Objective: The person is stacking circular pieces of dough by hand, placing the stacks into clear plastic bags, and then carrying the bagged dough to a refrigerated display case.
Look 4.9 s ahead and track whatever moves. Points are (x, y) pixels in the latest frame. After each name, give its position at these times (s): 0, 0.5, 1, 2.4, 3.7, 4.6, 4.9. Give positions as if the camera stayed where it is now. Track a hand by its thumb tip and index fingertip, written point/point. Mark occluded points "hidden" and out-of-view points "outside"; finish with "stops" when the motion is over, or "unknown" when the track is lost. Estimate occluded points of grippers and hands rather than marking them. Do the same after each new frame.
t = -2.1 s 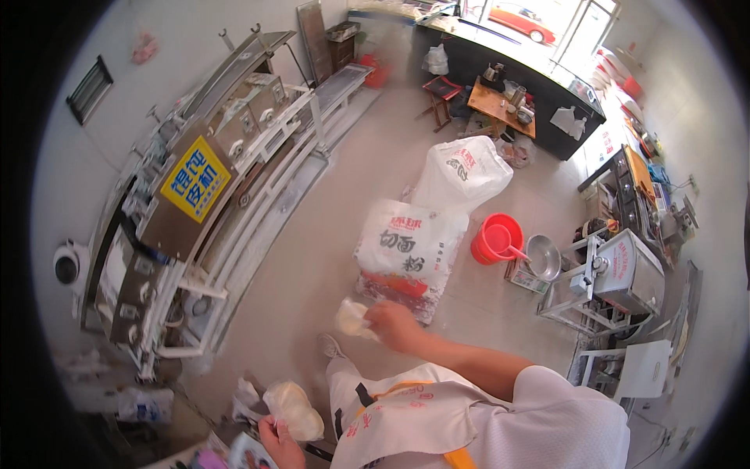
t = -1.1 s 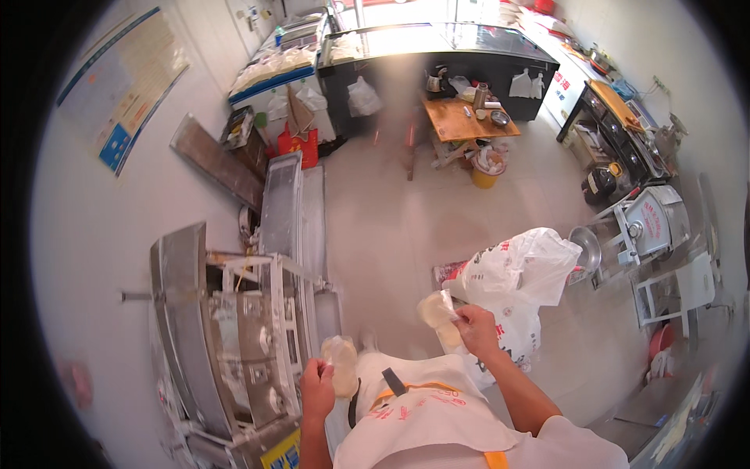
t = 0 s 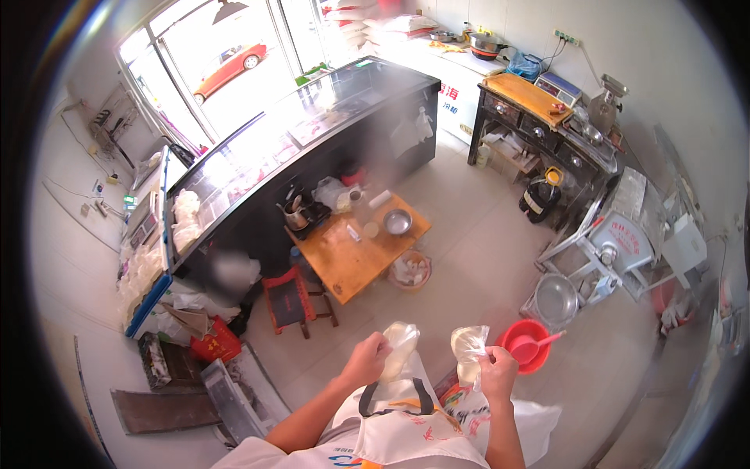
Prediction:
clear plastic bag of dough rounds: (398, 347) (462, 147) (445, 81) (363, 53) (376, 48) hidden hidden
clear plastic bag of dough rounds: (469, 354) (513, 146) (472, 58) (369, 51) (384, 45) hidden hidden
left hand: (391, 348)/(385, 346) (457, 182)/(454, 186) (435, 109)/(433, 112) (354, 65)/(352, 68) (442, 98)/(440, 101) (472, 213)/(470, 222) (475, 284)/(474, 291)
right hand: (483, 357)/(486, 354) (528, 197)/(530, 197) (479, 92)/(480, 93) (366, 60)/(368, 61) (422, 78)/(416, 78) (424, 212)/(422, 215) (402, 283)/(399, 287)

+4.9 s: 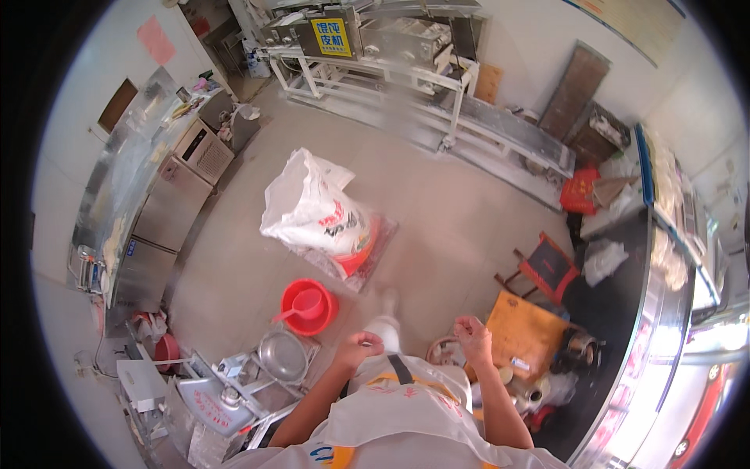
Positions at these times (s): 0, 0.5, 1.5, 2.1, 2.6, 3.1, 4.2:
clear plastic bag of dough rounds: hidden (155, 151) (155, 151) (155, 151) (155, 151) (160, 158) (182, 139)
left hand: (381, 349)/(379, 342) (390, 167)/(390, 167) (292, 90)/(291, 91) (283, 150)/(282, 156) (232, 163)/(233, 165) (240, 128)/(242, 127) (273, 89)/(274, 90)
right hand: (458, 327)/(458, 322) (453, 184)/(453, 182) (323, 67)/(323, 68) (215, 102)/(219, 102) (163, 145)/(165, 143) (161, 158)/(161, 156) (176, 143)/(175, 141)

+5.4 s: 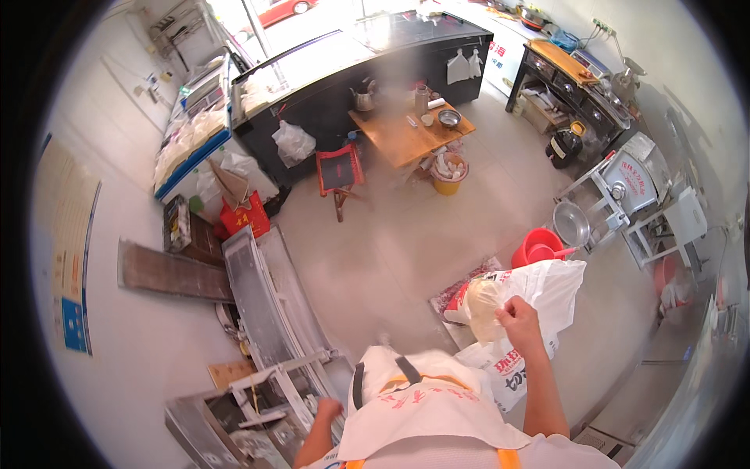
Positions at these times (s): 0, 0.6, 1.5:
clear plastic bag of dough rounds: (483, 306) (505, 199) (546, 69)
left hand: (344, 406)/(341, 406) (366, 229)/(367, 233) (507, 95)/(506, 99)
right hand: (499, 312)/(507, 315) (517, 207)/(522, 209) (547, 71)/(551, 72)

